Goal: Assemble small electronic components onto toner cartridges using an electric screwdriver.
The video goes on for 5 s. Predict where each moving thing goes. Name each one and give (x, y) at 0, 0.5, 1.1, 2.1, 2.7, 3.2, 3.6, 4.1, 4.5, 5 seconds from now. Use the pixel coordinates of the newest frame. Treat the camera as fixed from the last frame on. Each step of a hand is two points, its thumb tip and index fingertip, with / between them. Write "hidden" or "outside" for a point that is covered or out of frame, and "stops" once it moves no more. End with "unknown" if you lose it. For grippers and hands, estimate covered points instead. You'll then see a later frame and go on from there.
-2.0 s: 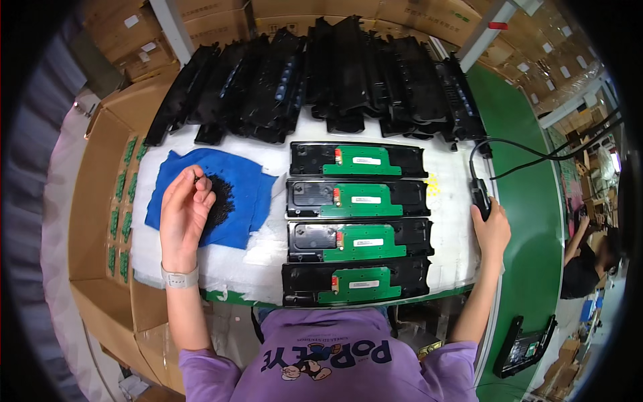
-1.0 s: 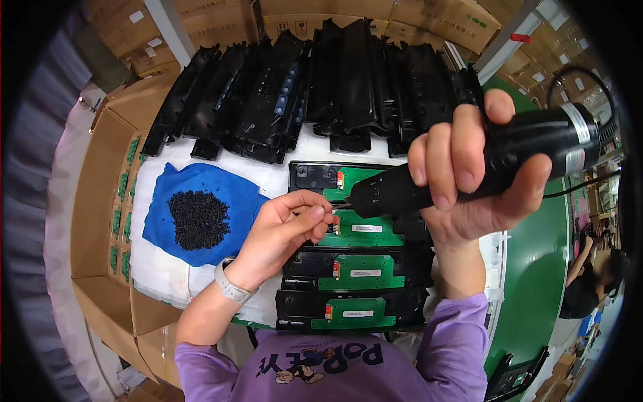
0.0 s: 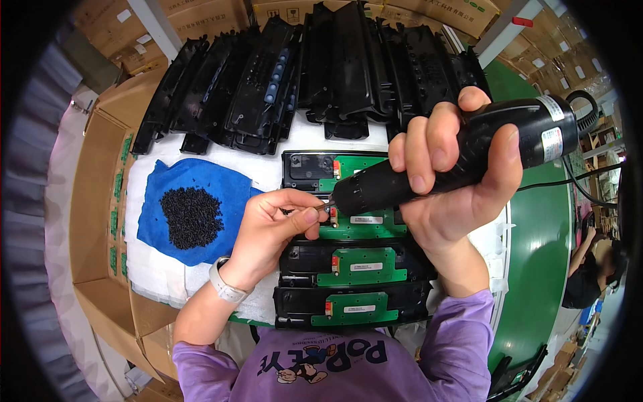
black corded electric screwdriver: (464, 153) (459, 141) (422, 103) (461, 140) (449, 139) (448, 126) (438, 116) (405, 117) (461, 132) (468, 166)
left hand: (314, 213)/(321, 201) (317, 217)/(324, 200) (311, 210)/(317, 203) (306, 202)/(317, 192) (316, 215)/(320, 204) (281, 189)/(298, 186) (262, 177)/(276, 170) (279, 186)/(290, 191) (295, 189)/(305, 200) (301, 189)/(317, 211)
right hand: (525, 136)/(464, 93) (518, 109)/(466, 75) (378, 110)/(379, 83) (515, 107)/(475, 77) (498, 103)/(458, 89) (469, 97)/(433, 87) (391, 125)/(390, 102) (343, 139)/(359, 127) (447, 147)/(411, 104) (532, 173)/(476, 117)

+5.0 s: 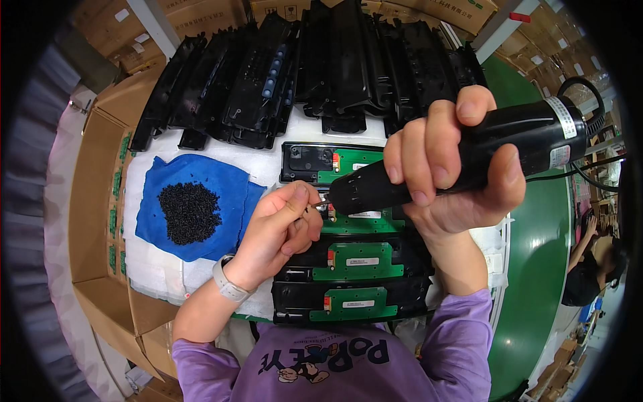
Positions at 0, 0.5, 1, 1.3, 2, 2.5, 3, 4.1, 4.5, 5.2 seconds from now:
black corded electric screwdriver: (464, 154) (467, 150) (468, 158) (464, 148) (432, 141) (408, 161) (425, 163) (487, 174) (487, 177) (417, 140)
handful of small black screws: hidden hidden hidden hidden (244, 193) hidden hidden (294, 217) (293, 217) (256, 192)
left hand: (298, 183)/(315, 205) (310, 195)/(322, 212) (316, 209)/(321, 208) (322, 220)/(325, 222) (228, 165)/(237, 158) (252, 173)/(268, 171) (285, 187)/(292, 180) (318, 221)/(314, 220) (323, 225)/(316, 222) (251, 176)/(260, 170)
right hand: (530, 161)/(470, 105) (530, 148)/(476, 98) (530, 159)/(472, 107) (508, 124)/(463, 96) (364, 172)/(374, 136) (344, 189)/(353, 162) (355, 198)/(365, 160) (551, 182)/(503, 128) (516, 174)/(476, 121) (354, 172)/(356, 138)

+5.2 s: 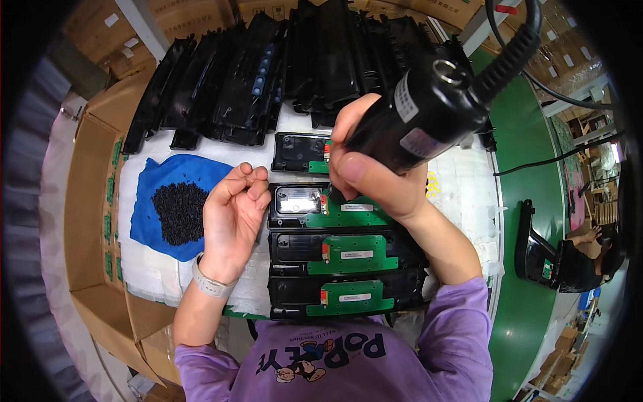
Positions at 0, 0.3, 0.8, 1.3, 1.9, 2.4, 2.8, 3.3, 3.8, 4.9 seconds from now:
black corded electric screwdriver: (402, 126) (397, 129) (389, 162) (455, 363) (442, 356) (465, 193) (445, 173) (381, 115) (350, 126) (416, 160)
handful of small black screws: (247, 188) hidden hidden hidden hidden hidden (279, 215) hidden hidden hidden
left hand: (242, 172)/(251, 166) (250, 176)/(258, 167) (264, 178)/(272, 177) (286, 183)/(291, 183) (278, 179)/(288, 173) (315, 220)/(325, 213) (312, 228)/(320, 216) (229, 165)/(245, 167) (244, 169)/(259, 172) (284, 185)/(308, 188)
right hand: (342, 158)/(343, 127) (329, 164)/(337, 134) (321, 203)/(329, 182) outside outside (557, 241)/(515, 162) (541, 165)/(475, 109) (335, 132)/(332, 101) (289, 156)/(294, 138) (498, 168)/(436, 108)

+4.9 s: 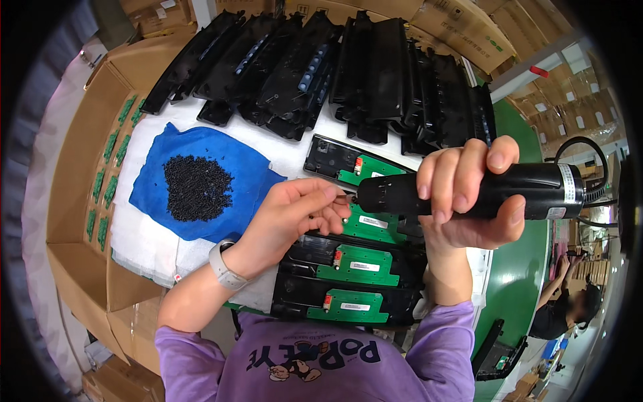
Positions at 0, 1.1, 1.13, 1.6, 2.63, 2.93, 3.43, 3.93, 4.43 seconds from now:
black corded electric screwdriver: (474, 193) (469, 167) (469, 167) (472, 166) (459, 122) (486, 129) (507, 186) (503, 186) (501, 187)
left hand: (325, 184)/(344, 193) (339, 225)/(343, 223) (339, 224)/(343, 223) (334, 207)/(341, 204) (312, 170)/(323, 185) (320, 176)/(324, 186) (335, 198)/(338, 206) (338, 212)/(340, 213) (338, 208)/(341, 214)
right hand: (530, 211)/(499, 159) (503, 139)/(478, 126) (504, 139)/(478, 127) (511, 135)/(486, 122) (423, 118)/(426, 124) (451, 127)/(445, 113) (542, 186)/(518, 144) (540, 196)/(505, 152) (536, 197)/(501, 152)

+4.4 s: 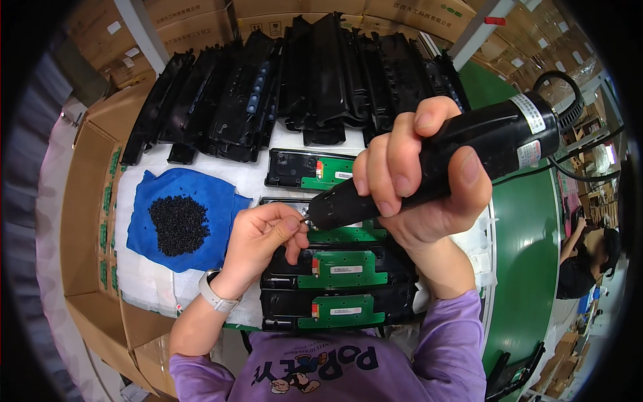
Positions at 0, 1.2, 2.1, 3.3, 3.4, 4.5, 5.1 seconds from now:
black corded electric screwdriver: (437, 161) (436, 101) (447, 117) (464, 123) (451, 114) (412, 117) (451, 163)
left hand: (298, 220)/(304, 225) (256, 190)/(270, 186) (285, 209)/(285, 217) (253, 195)/(291, 213) (254, 201)/(276, 205) (277, 207)/(294, 198) (285, 210)/(291, 211)
right hand: (491, 160)/(426, 118) (405, 99)/(397, 91) (428, 113)/(398, 101) (448, 120)/(418, 97) (423, 116)/(404, 100) (364, 142)/(373, 132) (506, 173)/(448, 128)

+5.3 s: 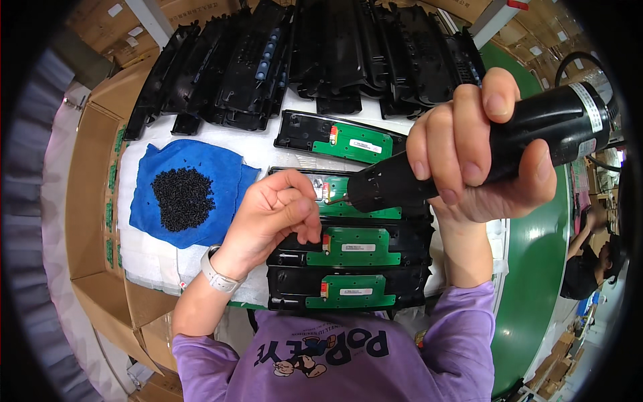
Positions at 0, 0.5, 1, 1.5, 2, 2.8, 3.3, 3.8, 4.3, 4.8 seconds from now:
black corded electric screwdriver: (484, 146) (472, 149) (468, 133) (469, 131) (488, 140) (464, 157) (488, 168) (499, 179) (483, 164) (486, 168)
left hand: (311, 199)/(313, 195) (315, 198)/(322, 208) (325, 212)/(326, 223) (321, 210)/(324, 230) (285, 174)/(310, 187) (282, 173)/(300, 176) (286, 177)/(295, 181) (325, 208)/(328, 212) (336, 228)/(333, 223) (330, 263)/(337, 199)
right hand: (551, 162)/(499, 98) (540, 165)/(478, 99) (504, 111)/(441, 82) (492, 90)/(446, 71) (541, 142)/(500, 85) (389, 173)/(410, 136) (425, 190)/(429, 141) (547, 193)/(511, 136) (507, 141)/(472, 115) (533, 134)/(502, 112)

